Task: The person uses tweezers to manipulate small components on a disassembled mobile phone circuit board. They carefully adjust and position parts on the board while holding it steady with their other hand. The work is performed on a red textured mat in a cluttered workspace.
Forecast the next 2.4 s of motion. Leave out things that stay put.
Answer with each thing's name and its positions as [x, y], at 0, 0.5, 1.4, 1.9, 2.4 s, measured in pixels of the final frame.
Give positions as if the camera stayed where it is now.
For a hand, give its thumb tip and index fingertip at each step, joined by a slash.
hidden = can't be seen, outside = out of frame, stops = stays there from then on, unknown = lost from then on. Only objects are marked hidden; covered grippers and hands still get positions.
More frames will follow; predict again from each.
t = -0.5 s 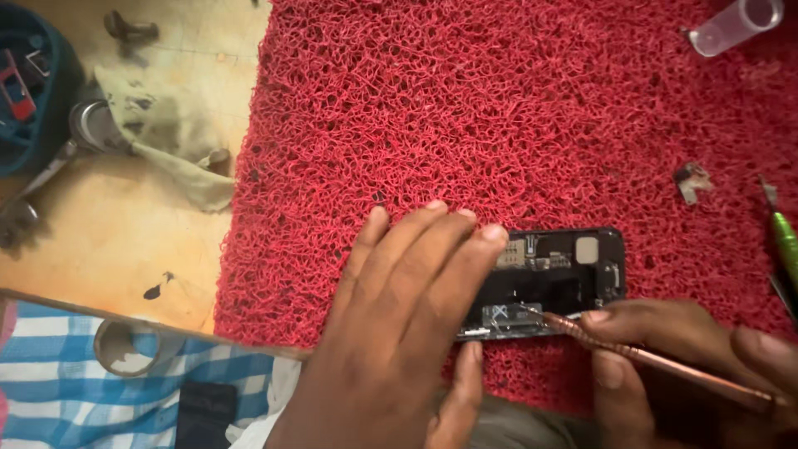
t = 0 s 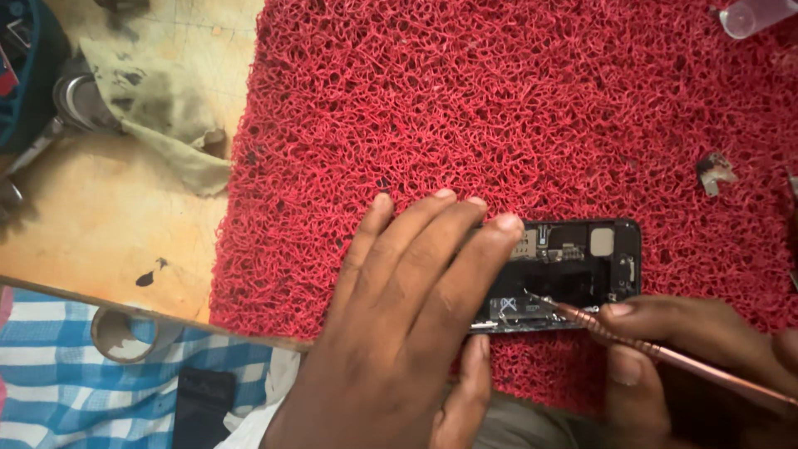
rose-gold metal precision tool: [661, 353] [644, 271] [609, 226] [604, 220] [605, 220]
disassembled black phone: [530, 277] [498, 245] [483, 220] stops
left hand: [473, 340]/[499, 220] [478, 306]/[476, 193] [481, 277]/[465, 180] [481, 276]/[465, 182] [486, 277]/[473, 196]
right hand: [621, 327]/[662, 292] [636, 274]/[640, 275] [606, 229]/[604, 231] [594, 227]/[596, 232] [602, 233]/[603, 237]

